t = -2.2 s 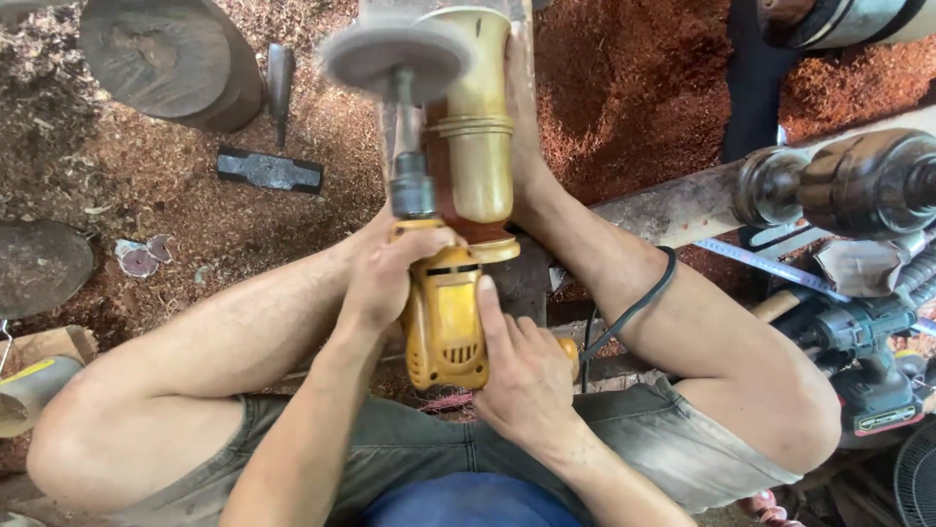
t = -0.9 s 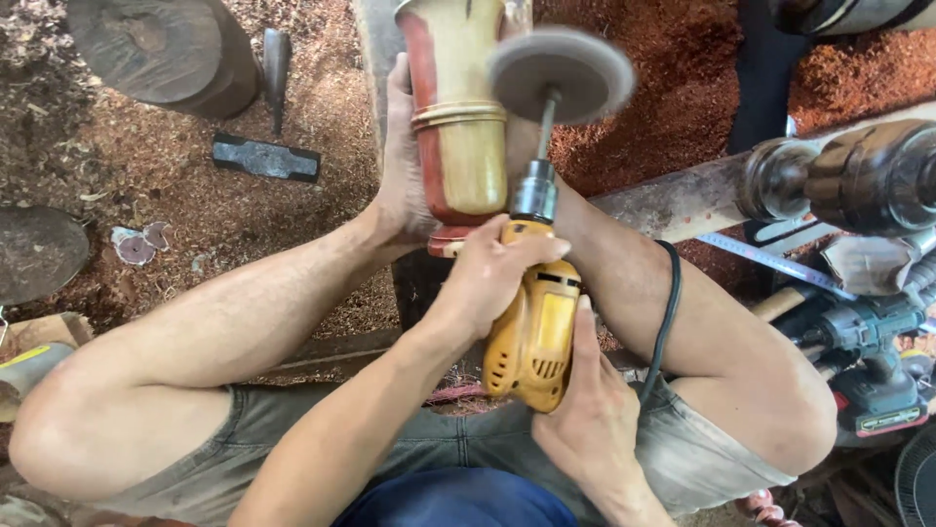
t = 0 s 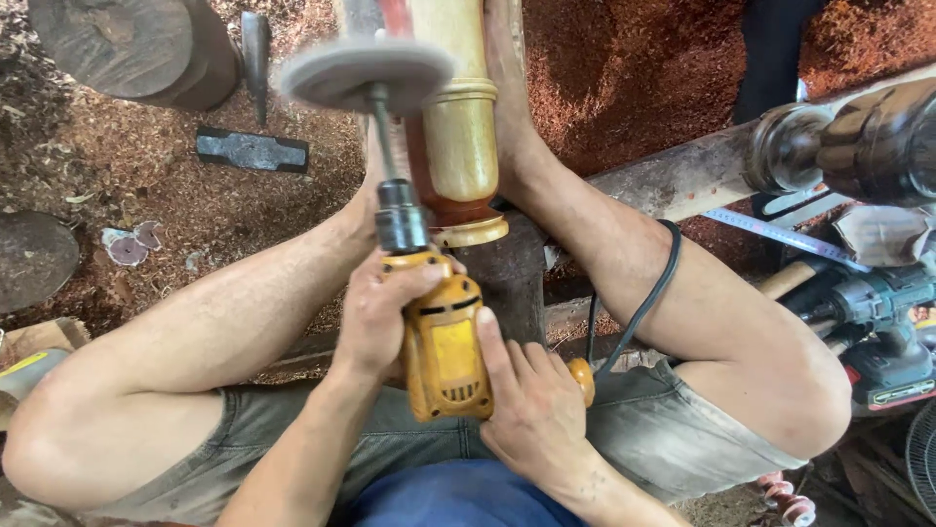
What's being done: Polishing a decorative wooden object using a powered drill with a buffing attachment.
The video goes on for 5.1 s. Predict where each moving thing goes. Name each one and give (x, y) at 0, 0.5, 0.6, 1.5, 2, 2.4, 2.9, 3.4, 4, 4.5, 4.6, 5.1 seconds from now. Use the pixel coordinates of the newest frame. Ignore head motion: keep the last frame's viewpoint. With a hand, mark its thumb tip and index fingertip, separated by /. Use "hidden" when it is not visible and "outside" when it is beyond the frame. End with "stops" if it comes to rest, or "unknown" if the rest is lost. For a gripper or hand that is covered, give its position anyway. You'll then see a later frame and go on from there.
yellow corded drill with buffing wheel: (430, 293) (492, 291) (472, 299) (486, 314) (545, 296) (766, 428) (442, 334) (504, 319) (492, 317) (473, 345) (504, 343) (462, 358)
left hand: (428, 266)/(434, 250) (515, 285)/(506, 265) (490, 292)/(486, 269) (500, 302)/(499, 283) (552, 271)/(543, 263) (394, 82)/(449, 42) (454, 329)/(457, 310) (528, 316)/(519, 298) (511, 311)/(503, 292) (490, 337)/(484, 312) (523, 339)/(515, 314) (477, 351)/(473, 328)
right hand: (500, 407)/(491, 310) (519, 391)/(548, 329) (508, 396)/(526, 331) (525, 423)/(546, 344) (585, 419)/(609, 326) (837, 522)/(903, 460) (492, 426)/(495, 360) (515, 430)/(554, 356) (514, 435)/(547, 353) (516, 454)/(529, 372) (524, 454)/(556, 377) (514, 459)/(521, 380)

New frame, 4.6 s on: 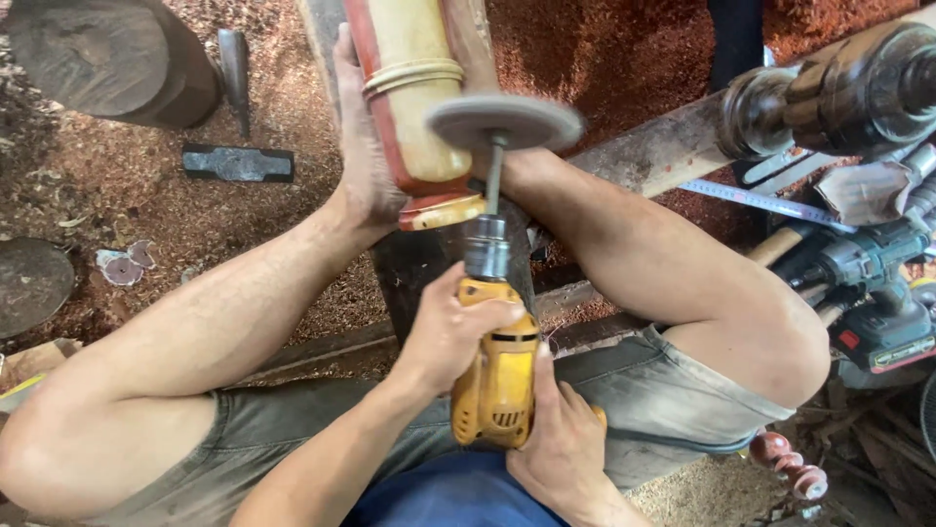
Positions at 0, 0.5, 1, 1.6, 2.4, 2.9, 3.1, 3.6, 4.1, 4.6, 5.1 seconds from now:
yellow corded drill with buffing wheel: (493, 319) (452, 338) (437, 352) (474, 352) (446, 343) (471, 359) (504, 355) (449, 377) (521, 375) (461, 394) (518, 389)
left hand: (509, 311)/(501, 289) (465, 326)/(461, 306) (445, 340)/(445, 320) (487, 342)/(484, 320) (459, 334)/(459, 312) (481, 348)/(479, 327) (521, 345)/(515, 324) (451, 366)/(456, 345) (537, 367)/(527, 346) (469, 380)/(466, 359) (532, 380)/(523, 355)
right hand: (522, 432)/(546, 349) (513, 437)/(512, 355) (507, 453)/(496, 365) (514, 454)/(526, 374) (506, 445)/(505, 362) (522, 460)/(529, 380) (530, 457)/(560, 384) (518, 472)/(505, 390) (551, 486)/(580, 400) (529, 484)/(523, 405) (549, 485)/(575, 415)

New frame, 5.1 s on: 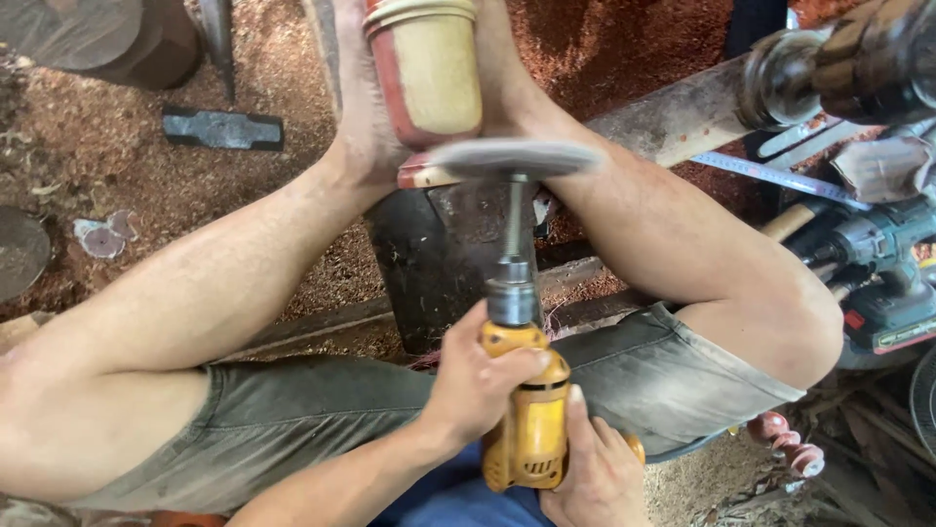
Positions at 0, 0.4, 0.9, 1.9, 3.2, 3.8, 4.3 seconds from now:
yellow corded drill with buffing wheel: (522, 366) (477, 380) (477, 377) (489, 345) (477, 359) (481, 345) (490, 334)
left hand: (539, 357)/(528, 330) (490, 368)/(481, 340) (488, 365)/(480, 336) (497, 331)/(494, 310) (493, 348)/(494, 318) (501, 335)/(497, 305) (507, 323)/(502, 294)
right hand: (551, 463)/(581, 392) (532, 464)/(537, 391) (537, 465)/(536, 387) (448, 210)/(422, 149) outside outside outside

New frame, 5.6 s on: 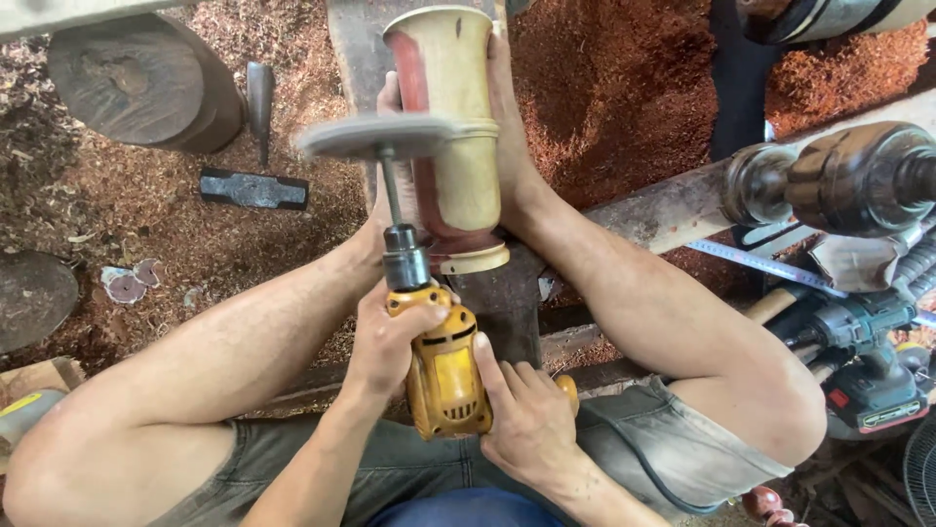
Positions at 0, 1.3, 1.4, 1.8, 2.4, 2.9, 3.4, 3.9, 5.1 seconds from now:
yellow corded drill with buffing wheel: (433, 322) (502, 276) (477, 291) (449, 262) (418, 234) (491, 211) (371, 226) (323, 304) (405, 209)
red and cream wooden vase: (453, 141) (453, 141) (453, 141) (453, 141) (453, 141) (453, 141) (453, 141) (454, 143) (430, 150)
left hand: (442, 308)/(440, 287) (527, 261)/(515, 250) (496, 273)/(490, 254) (460, 238)/(459, 213) (431, 217)/(432, 199) (515, 192)/(505, 188) (379, 211)/(375, 200) (326, 284)/(319, 259) (418, 180)/(416, 174)
right hand: (496, 421)/(491, 333) (515, 395)/(565, 304) (511, 399)/(540, 308) (502, 370)/(504, 274) (485, 345)/(479, 242) (470, 328)/(545, 245) (416, 338)/(453, 225) (450, 264)/(515, 195) (437, 338)/(441, 244)

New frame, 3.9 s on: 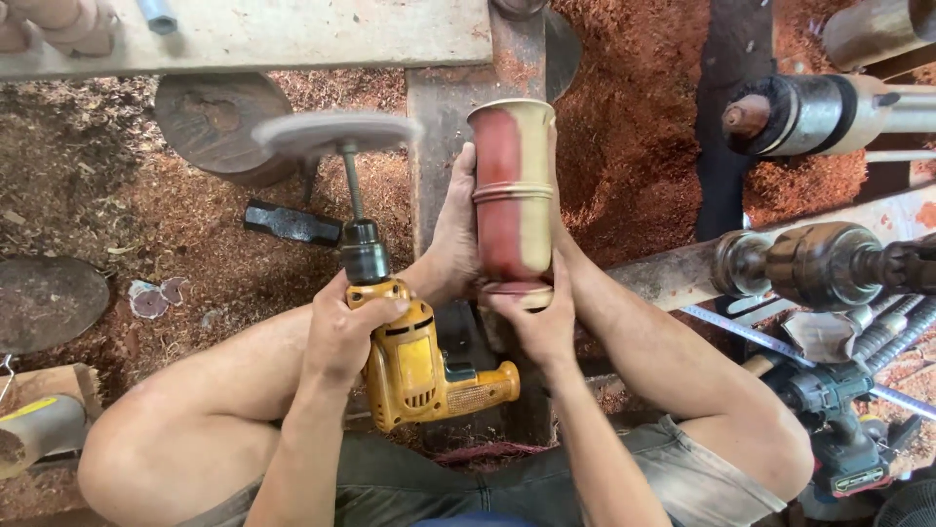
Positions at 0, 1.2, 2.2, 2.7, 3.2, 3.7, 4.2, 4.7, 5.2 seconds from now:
yellow corded drill with buffing wheel: (392, 319) (472, 246) (473, 263) (518, 266) (453, 259) (498, 264) (484, 283) (532, 296) (387, 362)
red and cream wooden vase: (513, 199) (535, 201) (535, 201) (535, 201) (535, 201) (535, 201) (535, 201) (535, 201) (518, 204)
left hand: (399, 302)/(393, 280) (489, 224)/(484, 220) (489, 245)/(485, 234) (547, 258)/(540, 251) (462, 243)/(464, 235) (518, 247)/(513, 236) (502, 269)/(499, 253) (553, 285)/(540, 272) (392, 346)/(392, 321)
right hand: (493, 299)/(551, 247) (480, 363)/(502, 278) (483, 375)/(503, 294) (486, 363)/(558, 305) (480, 368)/(488, 285) (516, 375)/(531, 297) (516, 387)/(526, 309) (526, 398)/(567, 334) (483, 309)/(543, 242)

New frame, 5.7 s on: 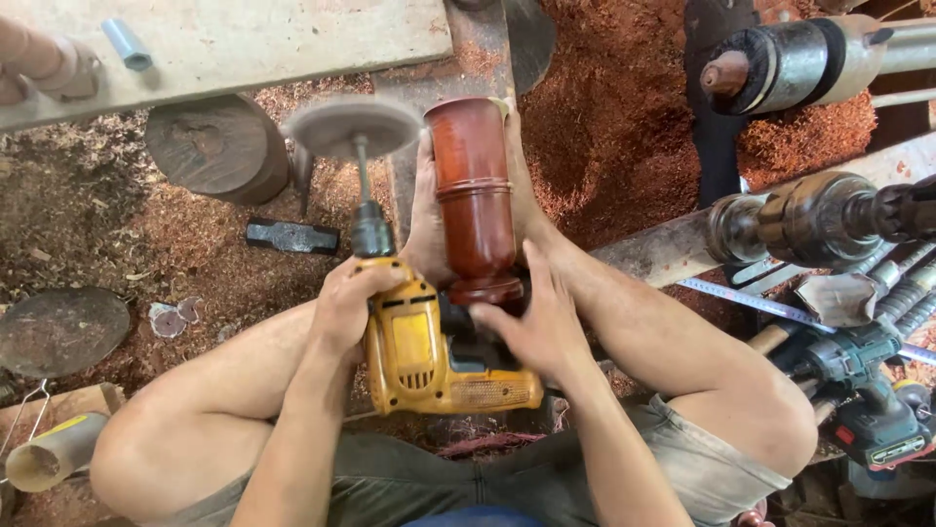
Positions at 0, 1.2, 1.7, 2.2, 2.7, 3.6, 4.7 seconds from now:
yellow corded drill with buffing wheel: (396, 296) (451, 316) (513, 304) (469, 312) (481, 326) (520, 314) (491, 343)
left hand: (395, 274)/(407, 272) (463, 297)/(468, 292) (536, 288)/(525, 278) (486, 291)/(480, 279) (504, 306)/(493, 297) (548, 300)/(530, 293) (516, 336)/(507, 316)
right hand: (469, 331)/(518, 245) (505, 432)/(503, 345) (517, 419)/(562, 338) (506, 427)/(523, 334) (515, 451)/(535, 355) (531, 437)/(572, 350) (502, 443)/(535, 378)

